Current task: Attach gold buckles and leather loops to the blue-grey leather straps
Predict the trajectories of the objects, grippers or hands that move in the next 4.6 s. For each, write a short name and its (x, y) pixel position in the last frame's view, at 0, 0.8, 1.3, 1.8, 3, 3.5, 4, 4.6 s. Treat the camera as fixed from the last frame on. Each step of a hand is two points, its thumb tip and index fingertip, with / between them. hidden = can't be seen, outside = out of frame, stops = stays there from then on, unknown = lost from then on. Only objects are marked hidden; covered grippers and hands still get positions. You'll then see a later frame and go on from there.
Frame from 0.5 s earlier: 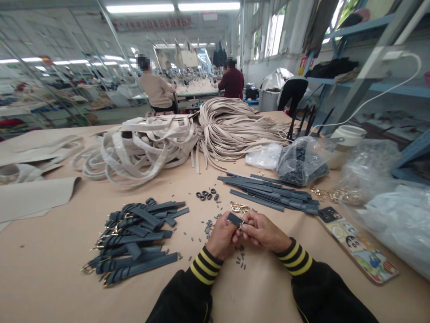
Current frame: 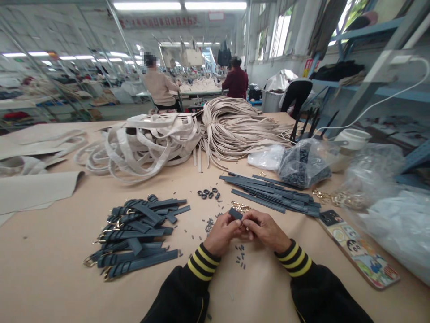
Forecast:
blue-grey leather strap: (236, 214) (235, 216) (234, 214) (237, 219) (246, 227) (254, 234) (251, 230) (253, 227)
small dark leather loop: hidden hidden hidden hidden hidden hidden (229, 197) (256, 227)
left hand: (243, 221)/(247, 220) (244, 218)/(243, 222) (241, 216)/(240, 218) (241, 215)/(246, 218) (242, 219)/(238, 226) (245, 224)/(242, 232) (243, 222)/(243, 227) (245, 220)/(245, 227)
right hand: (244, 222)/(244, 226) (244, 220)/(247, 223) (241, 218)/(246, 217) (242, 221)/(249, 216) (247, 229)/(251, 239) (232, 203)/(228, 200) (233, 196)/(229, 196) (253, 225)/(256, 224)

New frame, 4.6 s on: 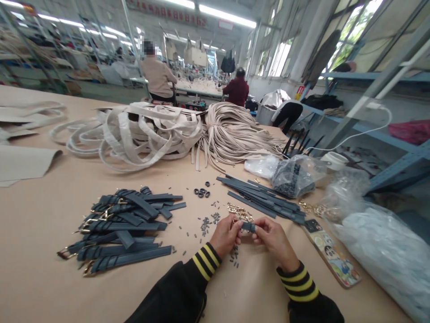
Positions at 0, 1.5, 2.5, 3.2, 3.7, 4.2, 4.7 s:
blue-grey leather strap: (250, 228) (247, 231) (245, 232) (239, 231) (243, 236) (241, 232) (226, 220)
gold buckle: (241, 228) hidden (240, 226) (244, 226) (243, 230) (241, 226) (194, 221)
left hand: (244, 220)/(242, 227) (244, 223)/(244, 234) (244, 225)/(239, 230) (244, 227)/(240, 232) (251, 232)/(248, 240) (246, 228)/(243, 234) (208, 220)/(206, 224)
right hand: (251, 225)/(252, 226) (245, 229)/(246, 228) (248, 233)/(252, 242) (247, 233)/(251, 243) (248, 238)/(250, 246) (244, 235)/(242, 244) (240, 217)/(239, 219)

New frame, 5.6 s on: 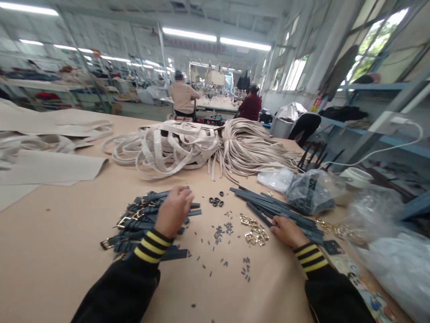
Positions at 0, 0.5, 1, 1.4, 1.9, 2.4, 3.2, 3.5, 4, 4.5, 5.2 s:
gold buckle: (167, 205) (148, 197) stops
blue-grey leather strap: (265, 220) (278, 222) (259, 231) (257, 239) (257, 240) (263, 242) (253, 230) (252, 226) (262, 225) (259, 238) (262, 230)
left hand: (194, 197)/(194, 194) (256, 230)/(253, 237) (248, 227)/(245, 234) (242, 224)/(242, 235) (243, 225)/(242, 234) (249, 230)/(250, 237) (250, 237)/(247, 241) (252, 235)/(248, 238) (246, 226)/(246, 223) (240, 217)/(237, 224) (245, 222)/(246, 223)
right hand: (275, 226)/(277, 227) (270, 226)/(268, 231) (259, 232)/(257, 230) (254, 238)/(255, 242) (251, 239)/(252, 241) (252, 236)/(251, 239) (251, 237)/(249, 243) unknown

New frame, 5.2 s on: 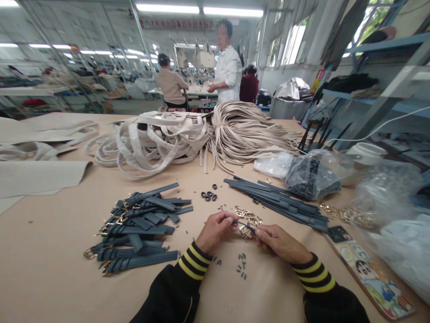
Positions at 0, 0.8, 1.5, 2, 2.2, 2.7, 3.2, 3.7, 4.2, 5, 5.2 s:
blue-grey leather strap: (251, 229) (246, 230) (253, 235) (246, 232) (245, 230) (245, 233) (246, 225) (249, 234) (242, 229) (256, 214) (254, 216)
small dark leather loop: hidden hidden hidden hidden hidden (208, 195) (237, 223) hidden hidden hidden hidden
left hand: (235, 218)/(237, 219) (233, 220)/(231, 215) (231, 219)/(230, 213) (240, 225)/(240, 224) (244, 226)/(244, 229) (211, 203)/(214, 203) (236, 219)/(234, 225) (247, 232)/(242, 231) (251, 232)/(248, 239) (240, 214)/(242, 217) (237, 215)/(237, 217)
right hand: (255, 232)/(257, 246) (257, 232)/(252, 233) (262, 226)/(257, 227) (249, 236)/(241, 229) (250, 232)/(244, 236) (249, 236)/(249, 242) (250, 227)/(254, 241) (250, 235)/(257, 249) (247, 231)/(247, 237) (259, 219)/(259, 227) (257, 222)/(257, 229)

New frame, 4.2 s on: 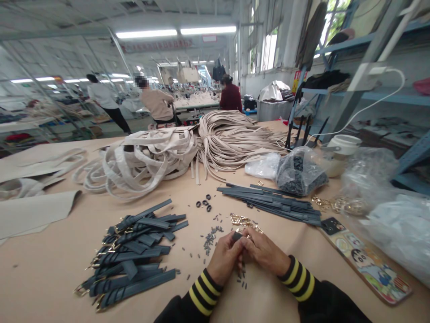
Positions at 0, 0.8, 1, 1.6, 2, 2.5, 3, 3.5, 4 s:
blue-grey leather strap: (238, 237) (250, 219) (248, 222) (245, 229) (251, 226) (248, 231) (244, 235) (243, 242) (235, 234)
gold buckle: hidden (238, 219) (233, 220) (240, 238) (243, 237) (240, 234) (240, 232) (238, 236) (242, 240)
left hand: (246, 238)/(245, 246) (235, 222)/(238, 224) (232, 224)/(233, 225) (242, 234)/(241, 235) (245, 239)/(243, 235) (239, 233)/(238, 233) (238, 231)/(239, 230) (238, 234)/(236, 234) (243, 236)/(240, 235)
right hand: (242, 238)/(244, 244) (254, 224)/(255, 232) (252, 227)/(253, 235) (243, 238)/(240, 239) (245, 233)/(245, 234) (244, 239)/(241, 237) (247, 238)/(243, 242) (246, 242)/(242, 246) (245, 240)/(242, 241)

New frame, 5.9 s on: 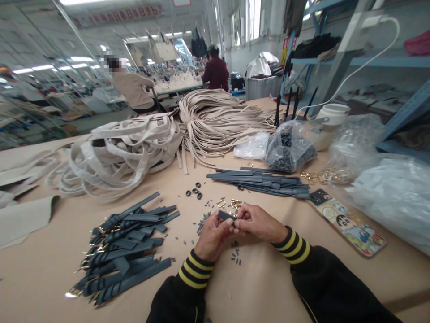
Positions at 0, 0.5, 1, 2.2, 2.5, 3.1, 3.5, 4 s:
blue-grey leather strap: (226, 216) (227, 219) (226, 218) (236, 228) (234, 227) (243, 229) (240, 227) (235, 225)
gold buckle: (234, 220) (234, 220) (232, 221) (228, 221) (227, 220) (228, 222) stops
left hand: (234, 220)/(230, 219) (232, 220)/(231, 219) (231, 219)/(228, 219) (230, 219)/(223, 224) (232, 220)/(224, 224) (233, 224)/(236, 226) (231, 226)/(237, 226) (231, 218)/(231, 224)
right hand: (236, 225)/(239, 220) (236, 223)/(239, 221) (233, 223)/(237, 222) (239, 233)/(241, 233) (236, 229)/(240, 234) (207, 201)/(206, 203) (200, 202)/(202, 203) (237, 218)/(242, 218)

